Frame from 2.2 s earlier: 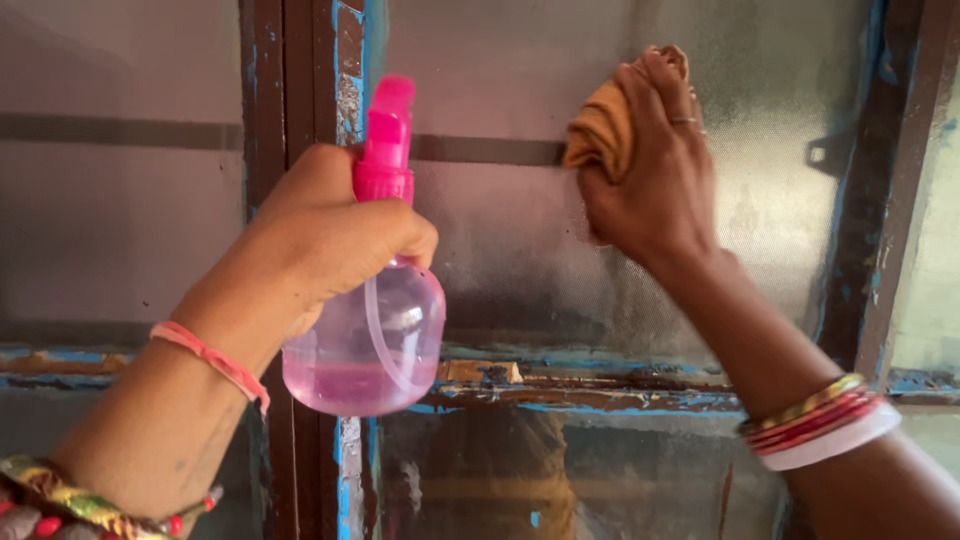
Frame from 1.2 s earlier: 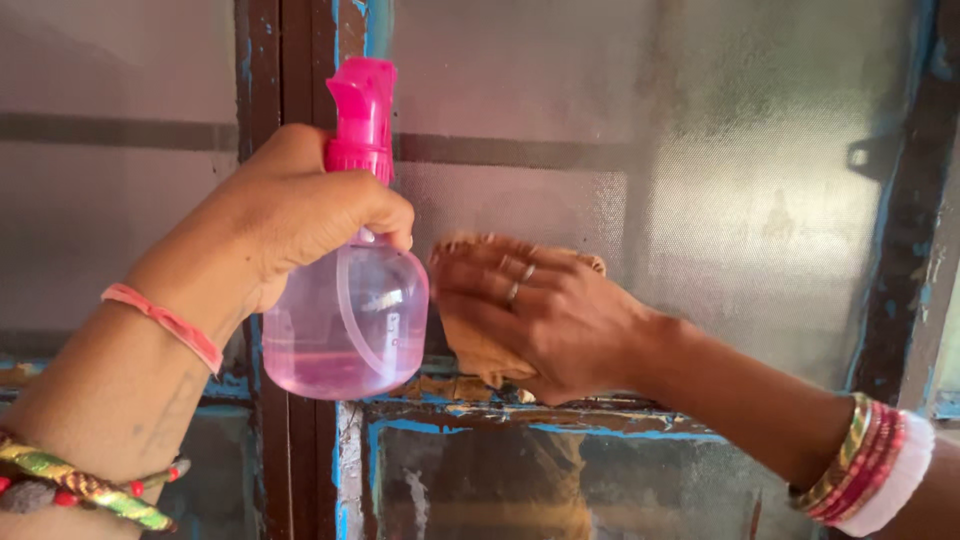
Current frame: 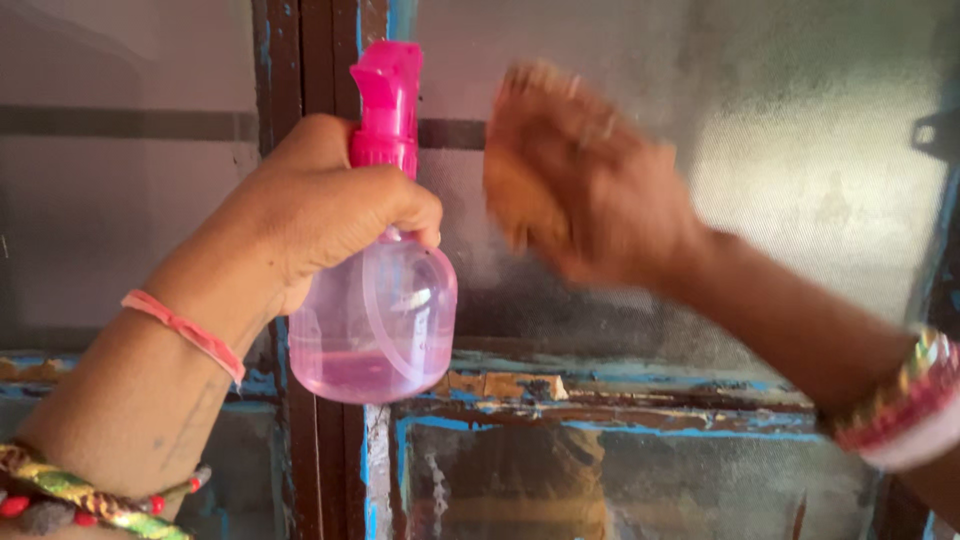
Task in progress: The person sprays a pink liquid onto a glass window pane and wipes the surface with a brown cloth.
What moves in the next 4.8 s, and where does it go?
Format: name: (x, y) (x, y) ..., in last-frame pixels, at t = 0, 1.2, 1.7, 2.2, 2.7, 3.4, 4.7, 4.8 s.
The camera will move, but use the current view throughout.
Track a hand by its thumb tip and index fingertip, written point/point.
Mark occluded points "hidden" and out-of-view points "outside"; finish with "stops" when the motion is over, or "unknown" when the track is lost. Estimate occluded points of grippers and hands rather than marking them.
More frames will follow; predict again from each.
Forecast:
pink spray bottle: (377, 256) (381, 255) (377, 258) (385, 261) (386, 264) (462, 285) (504, 288) (502, 288)
brown cloth: (540, 168) (623, 166) (589, 278) (596, 272) (667, 188) (731, 183) (721, 179) (676, 226)
left hand: (420, 227)/(395, 226) (424, 227)/(400, 226) (421, 228)/(400, 231) (427, 227)/(414, 236) (428, 235)/(408, 237) (507, 262)/(476, 257) (546, 255)/(529, 254) (546, 256)/(529, 253)
right hand: (531, 232)/(511, 128) (602, 216)/(592, 111) (580, 334)/(539, 247) (592, 341)/(550, 247) (645, 225)/(658, 127) (721, 240)/(725, 133) (709, 235)/(743, 110) (665, 276)/(679, 171)

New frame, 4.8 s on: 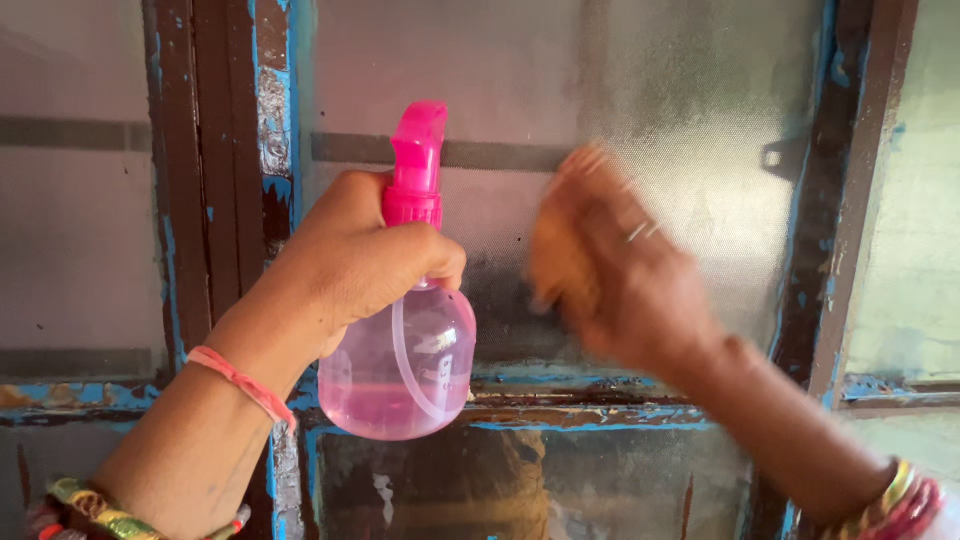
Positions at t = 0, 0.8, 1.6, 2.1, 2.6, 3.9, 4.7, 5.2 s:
pink spray bottle: (402, 300) (399, 303) (405, 308) (489, 287) (572, 274) (560, 267) (566, 272) (568, 268)
brown cloth: (574, 240) (543, 325) (570, 299) (750, 113) (740, 266) (764, 133) (765, 154) (736, 279)
left hand: (444, 269)/(428, 266) (442, 274)/(421, 266) (452, 275)/(439, 274) (537, 257)/(512, 253) (617, 249)/(599, 236) (599, 246)/(582, 236) (602, 249)/(587, 245) (608, 244)/(592, 242)
right hand: (568, 285)/(573, 190) (528, 363)/(495, 288) (559, 361)/(538, 257) (712, 142)/(790, 38) (699, 301)/(770, 200) (732, 173)/(802, 60) (735, 197)/(797, 89) (714, 306)/(744, 207)

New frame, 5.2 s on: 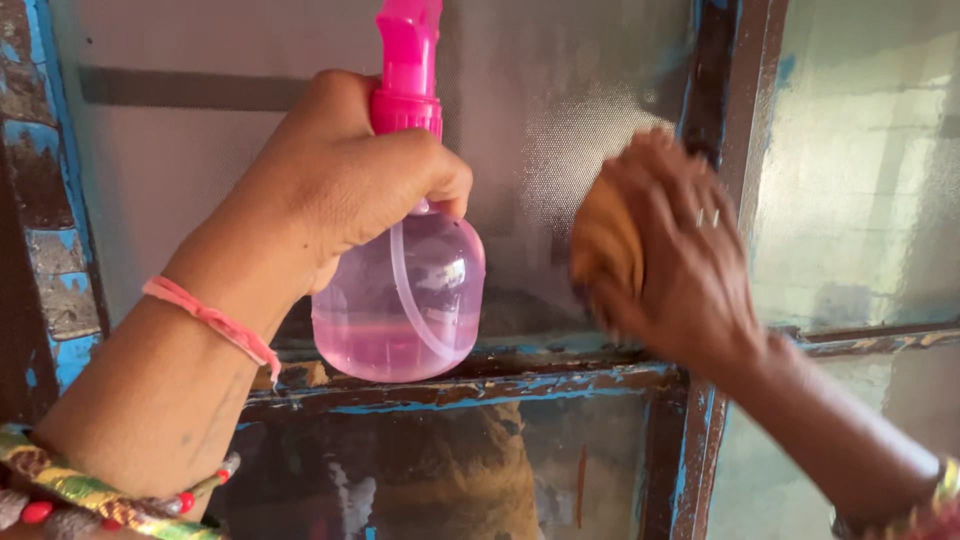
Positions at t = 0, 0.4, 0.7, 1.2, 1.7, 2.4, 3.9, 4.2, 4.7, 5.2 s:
pink spray bottle: (401, 222) (398, 228) (400, 228) (403, 232) (404, 232) (401, 232) (404, 229) (403, 226) (401, 238) (365, 304)
brown cloth: (619, 233) (574, 136) (539, 252) (544, 181) (563, 71) (573, 114) (599, 95) (548, 291) (629, 95) (614, 223)
left hand: (447, 192)/(427, 190) (444, 198)/(426, 190) (443, 196)/(428, 196) (448, 204)/(422, 199) (447, 206)/(428, 205) (448, 204)/(426, 199) (448, 198)/(433, 197) (444, 196)/(426, 195) (450, 212)/(432, 208) (410, 273)/(387, 258)
right hand: (602, 264)/(622, 151) (557, 186)/(590, 69) (521, 318)/(484, 216) (538, 245)/(515, 135) (551, 141)/(529, 5) (558, 176)/(536, 53) (583, 160)/(578, 32) (551, 339)/(492, 270) (616, 156)/(617, 29) (594, 280)/(601, 168)

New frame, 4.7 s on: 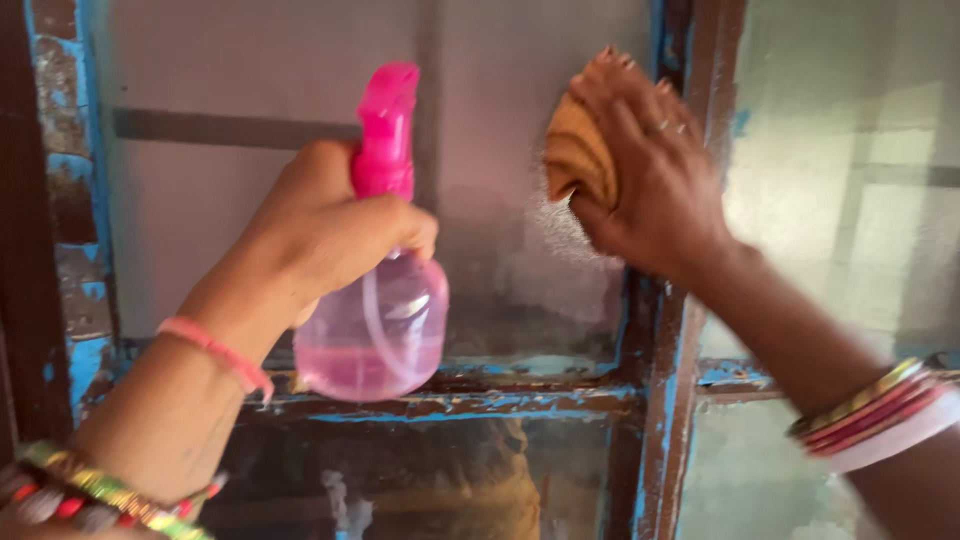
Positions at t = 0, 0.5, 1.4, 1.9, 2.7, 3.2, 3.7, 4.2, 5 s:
pink spray bottle: (375, 261) (339, 317) (225, 437) (237, 491) (173, 475) (6, 510) (162, 507) (301, 501) (88, 484)
brown cloth: (594, 138) (576, 252) (384, 362) (513, 364) (415, 348) (220, 373) (356, 392) (565, 346) (302, 359)
left hand: (418, 240)/(404, 235) (381, 291)/(362, 277) (285, 409)/(259, 389) (302, 459)/(269, 426) (240, 442)/(211, 422) (98, 464)/(69, 446) (227, 468)/(213, 435) (358, 470)/(338, 430) (166, 442)/(138, 428)
right hand: (585, 191)/(581, 81) (560, 304)/(563, 203) (393, 416)/(324, 336) (521, 424)/(463, 354) (427, 405)/(363, 330) (151, 460)/(119, 372) (379, 448)/(292, 381) (564, 412)/(518, 339) (299, 431)/(240, 342)

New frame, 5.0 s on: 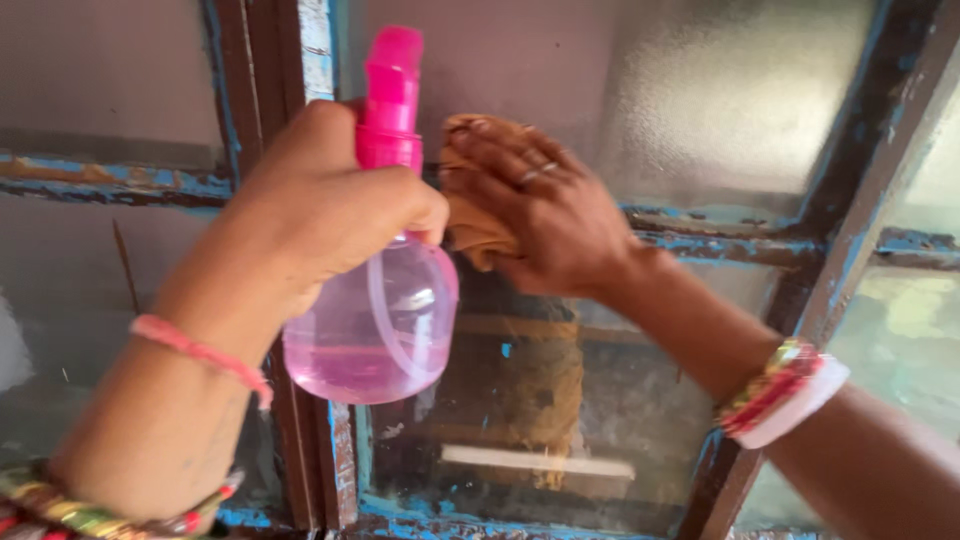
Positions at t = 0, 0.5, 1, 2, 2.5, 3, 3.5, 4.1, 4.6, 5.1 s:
pink spray bottle: (377, 249) (304, 240) (433, 274) (462, 292) (459, 307) (395, 289) (430, 297) (460, 402) (485, 472) (494, 538)
brown cloth: (489, 192) (388, 196) (566, 215) (708, 211) (551, 232) (595, 217) (549, 226) (580, 368) (595, 475) outside
left hand: (429, 225)/(407, 211) (354, 217)/(342, 198) (483, 249)/(461, 235) (501, 273)/(482, 250) (496, 278)/(473, 251) (424, 264)/(398, 250) (465, 282)/(440, 254) (500, 397)/(478, 357) (517, 474)/(498, 429) (516, 537)/(495, 448)
right hand: (480, 258)/(441, 169) (361, 252)/(347, 168) (553, 280)/(525, 195) (684, 267)/(685, 171) (540, 290)/(524, 199) (586, 265)/(597, 170) (540, 280)/(513, 194) (585, 424)/(535, 352) (608, 516)/(545, 456) outside/(520, 527)

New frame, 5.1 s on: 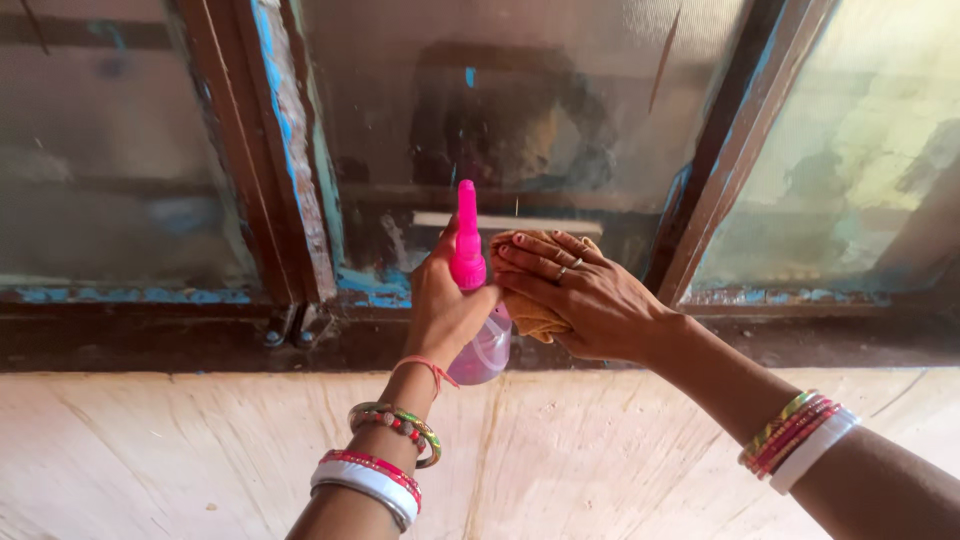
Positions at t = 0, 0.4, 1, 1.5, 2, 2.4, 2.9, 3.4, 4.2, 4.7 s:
brown cloth: (540, 285) (552, 277) (573, 230) outside outside outside outside outside outside outside
left hand: (493, 281)/(469, 207) (496, 287)/(456, 217) (462, 254)/(431, 166) (420, 17)/outside outside outside outside outside outside outside
right hand: (543, 323)/(496, 267) (550, 327)/(508, 268) (568, 283)/(532, 206) (614, 31)/outside outside outside outside outside outside outside

